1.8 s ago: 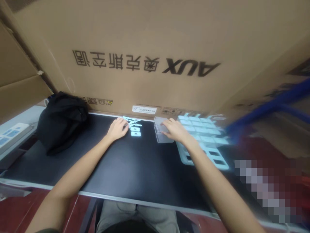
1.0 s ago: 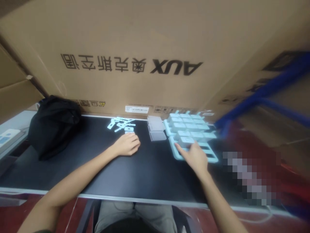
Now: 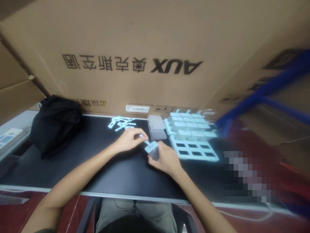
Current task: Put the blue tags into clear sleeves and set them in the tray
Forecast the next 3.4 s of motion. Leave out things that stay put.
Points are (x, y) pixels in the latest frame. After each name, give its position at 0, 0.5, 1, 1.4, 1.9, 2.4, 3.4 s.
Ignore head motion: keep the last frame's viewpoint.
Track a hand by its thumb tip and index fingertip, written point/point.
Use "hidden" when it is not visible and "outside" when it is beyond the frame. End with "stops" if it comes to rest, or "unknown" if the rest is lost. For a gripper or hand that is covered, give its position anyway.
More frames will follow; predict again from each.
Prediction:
clear plastic sleeve: (155, 153) (152, 140) (136, 121) (134, 118) (149, 125) (155, 128) (156, 132)
blue slotted tag: (151, 146) (149, 138) (132, 121) (131, 118) hidden hidden hidden
blue plastic stick: (144, 139) (116, 121) hidden hidden hidden hidden hidden
left hand: (147, 138)/(146, 139) (116, 122)/(117, 122) (113, 125)/(113, 125) (113, 124)/(114, 124) (112, 125)/(115, 124) (113, 125)/(115, 125) (147, 136)/(149, 133)
right hand: (151, 155)/(154, 149) (148, 145)/(150, 140) (132, 123)/(136, 118) (131, 121)/(134, 115) (149, 130)/(145, 122) (161, 139)/(158, 131) (159, 140)/(155, 127)

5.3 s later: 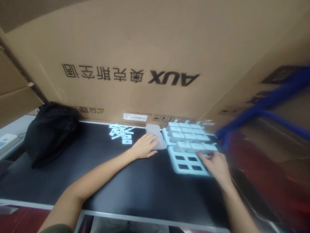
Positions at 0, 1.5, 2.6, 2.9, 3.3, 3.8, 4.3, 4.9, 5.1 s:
clear plastic sleeve: (208, 152) (153, 161) (119, 126) (100, 127) stops
clear plastic sleeve: (196, 149) (196, 149) (196, 149) (196, 149) (196, 149) (196, 149) (195, 150) (192, 152) (156, 158)
blue slotted tag: (210, 147) (145, 155) (117, 127) hidden hidden hidden hidden hidden hidden
blue slotted tag: (197, 146) (197, 146) (197, 146) (197, 146) (197, 146) (197, 146) (196, 145) (195, 146) (153, 151)
left hand: (156, 152)/(159, 144) (119, 127)/(118, 129) (101, 126)/(103, 124) (95, 125)/(95, 125) (98, 129)/(100, 129) (105, 131)/(106, 130) (117, 140)/(120, 137) (116, 138)/(120, 138) (121, 140)/(124, 135)
right hand: (198, 151)/(205, 155) (153, 166)/(154, 161) (119, 130)/(120, 123) (102, 130)/(103, 125) (117, 126)/(118, 125) (195, 149)/(204, 147) (186, 149)/(193, 152) (180, 151)/(188, 150) (153, 160)/(156, 155)

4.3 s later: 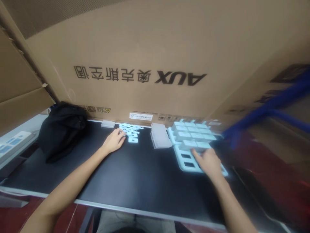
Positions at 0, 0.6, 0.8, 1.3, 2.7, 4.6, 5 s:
clear plastic sleeve: (202, 149) (200, 150) (164, 156) (147, 156) (142, 159) (108, 129) (108, 129)
blue slotted tag: (203, 144) (203, 144) (160, 149) (142, 152) (129, 122) hidden hidden
left hand: (124, 138)/(127, 136) (123, 137)/(127, 136) (128, 138)/(131, 134) (125, 129)/(126, 129) (128, 122)/(126, 124) (106, 133)/(105, 129) (111, 137)/(112, 133)
right hand: (192, 148)/(200, 152) (187, 149)/(195, 149) (160, 158)/(164, 153) (146, 160)/(148, 156) (138, 162)/(142, 155) (180, 146)/(189, 149) (183, 143)/(190, 142)

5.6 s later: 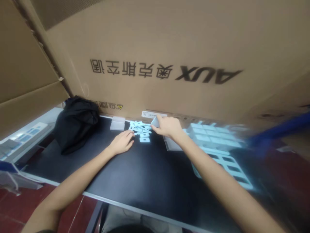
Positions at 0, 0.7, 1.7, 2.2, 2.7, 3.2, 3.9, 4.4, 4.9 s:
clear plastic sleeve: (156, 122) (120, 136) (118, 132) stops
clear plastic sleeve: (232, 146) (232, 146) (232, 146) (232, 146) (223, 134) (162, 124) (154, 120) (149, 117) (117, 120)
blue slotted tag: (234, 142) (234, 142) (234, 142) (235, 141) (225, 126) (159, 123) (150, 121) (155, 139) hidden
left hand: (133, 141)/(134, 137) (112, 124)/(112, 123) (116, 130)/(116, 128) (116, 130)/(116, 128) (145, 142)/(145, 133) (147, 144)/(147, 134) (148, 143)/(146, 133) (146, 138)/(143, 130) (113, 126)/(113, 125)
right hand: (152, 125)/(158, 118) (122, 141)/(122, 135) unknown

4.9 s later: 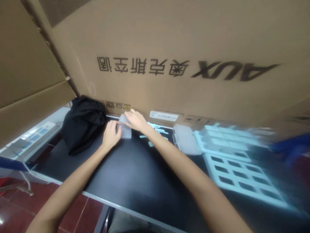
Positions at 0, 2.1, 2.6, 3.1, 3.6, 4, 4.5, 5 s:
clear plastic sleeve: (232, 148) (250, 151) (187, 156) (183, 162) (179, 162) (176, 165) (175, 164) (166, 161)
blue slotted tag: hidden (263, 145) (184, 154) (181, 160) (178, 155) (155, 123) hidden hidden
blue plastic stick: hidden hidden (177, 149) (150, 121) hidden hidden hidden hidden
left hand: (120, 127)/(120, 126) (169, 152)/(169, 144) (176, 147)/(173, 148) (152, 121)/(153, 118) (181, 161)/(175, 157) (153, 122)/(151, 124) (170, 167)/(174, 150) (156, 162)/(159, 154)
right hand: (124, 122)/(125, 117) (234, 147)/(242, 145) (186, 160)/(187, 154) (179, 166)/(182, 158) (172, 166)/(175, 148) (171, 168)/(174, 156) (174, 172)/(172, 156) (172, 173)/(171, 152)

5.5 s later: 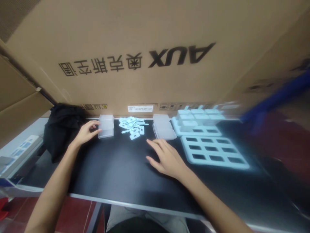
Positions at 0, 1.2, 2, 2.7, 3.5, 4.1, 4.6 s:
clear plastic sleeve: (187, 122) (188, 128) (189, 130) (156, 148) (141, 122) (105, 133) (103, 133)
blue slotted tag: (187, 116) (189, 122) (188, 122) (151, 144) (138, 123) hidden hidden
left hand: (101, 130)/(100, 125) (99, 125)/(97, 122) (95, 124)/(94, 124) (130, 125)/(129, 126) (124, 122)/(125, 122) (95, 127)/(96, 127) (96, 129)/(97, 129)
right hand: (149, 156)/(146, 142) (180, 128)/(188, 130) (179, 129)/(189, 122) (151, 151)/(154, 142) (138, 128)/(143, 119) (110, 139)/(110, 131) (104, 137)/(105, 132)

